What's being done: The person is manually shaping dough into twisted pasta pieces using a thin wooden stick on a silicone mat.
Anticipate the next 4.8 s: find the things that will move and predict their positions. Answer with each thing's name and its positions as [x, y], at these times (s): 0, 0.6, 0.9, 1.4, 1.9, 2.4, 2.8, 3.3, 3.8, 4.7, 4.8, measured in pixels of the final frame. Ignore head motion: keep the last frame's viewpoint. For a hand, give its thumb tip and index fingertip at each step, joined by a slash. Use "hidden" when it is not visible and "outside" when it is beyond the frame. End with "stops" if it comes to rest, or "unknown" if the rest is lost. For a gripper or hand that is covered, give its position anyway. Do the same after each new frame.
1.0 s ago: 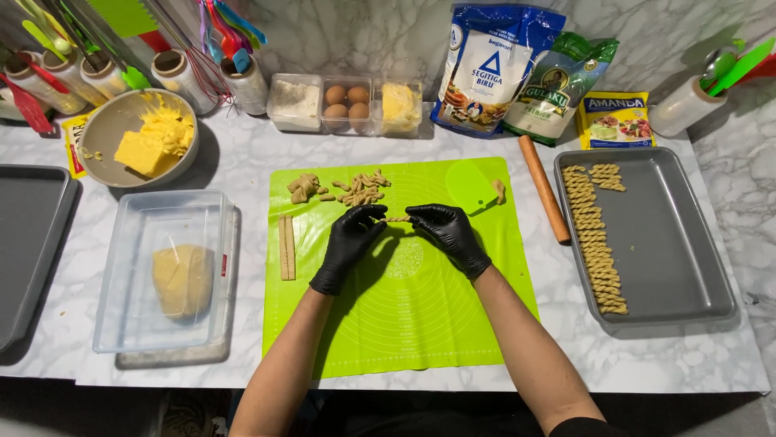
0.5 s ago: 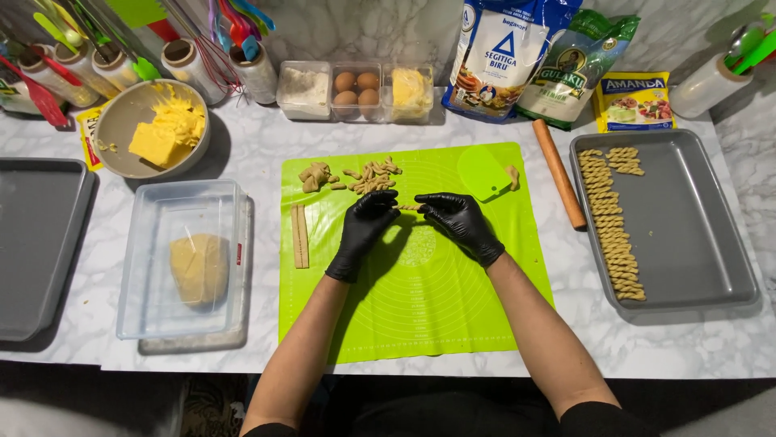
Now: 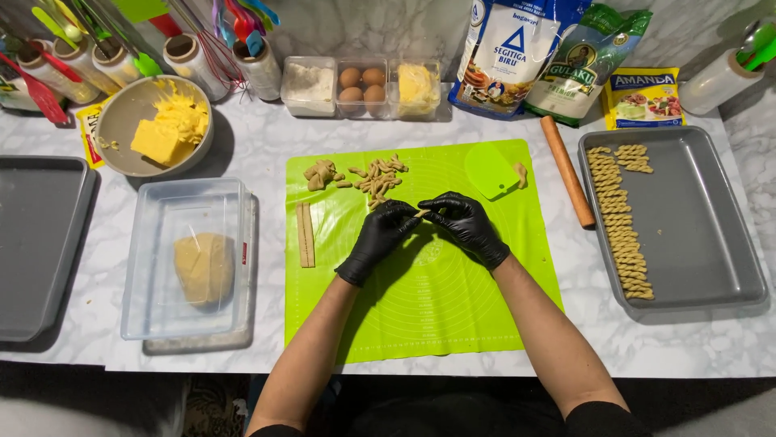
twisted dough piece: [420, 214] [421, 214] [470, 197] [640, 169] [641, 181] [636, 178] stops
flat dough strip: [309, 234] [309, 234] [309, 234] [309, 234] [309, 234] [309, 234] [309, 234] [308, 239] [308, 243] [413, 226] [415, 226]
left hand: [420, 220]/[418, 212] [421, 215]/[419, 207] [415, 219]/[419, 200] [420, 220]/[423, 204] [419, 221]/[422, 205] [418, 219]/[421, 205] [404, 213]/[410, 208] [306, 204]/[306, 206] [317, 207]/[318, 205] [386, 229]/[382, 222] [385, 229]/[380, 223]
right hand: [421, 217]/[419, 205] [421, 218]/[420, 204] [459, 199]/[458, 186] [638, 170]/[643, 156] [646, 179]/[649, 167] [658, 177]/[665, 164] [637, 157]/[637, 156] [393, 235]/[389, 228] [405, 232]/[396, 226] [437, 229]/[432, 219] [438, 229]/[435, 219]

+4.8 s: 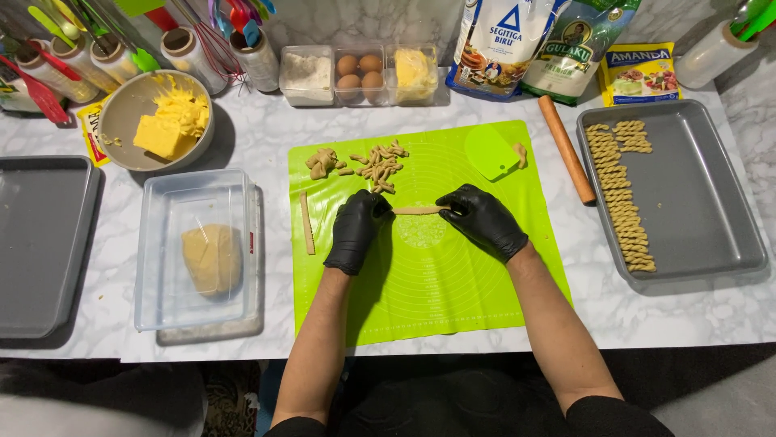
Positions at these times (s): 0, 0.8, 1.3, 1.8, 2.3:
flat dough strip: [418, 210] [420, 217] [422, 226] stops
left hand: [388, 214]/[384, 209] [425, 234]/[413, 209] [434, 254]/[416, 220] [430, 256]/[408, 223] [429, 260]/[404, 224]
right hand: [442, 211]/[438, 201] [424, 230]/[413, 202] [422, 236]/[414, 207] [427, 250]/[418, 219] [425, 240]/[426, 203]

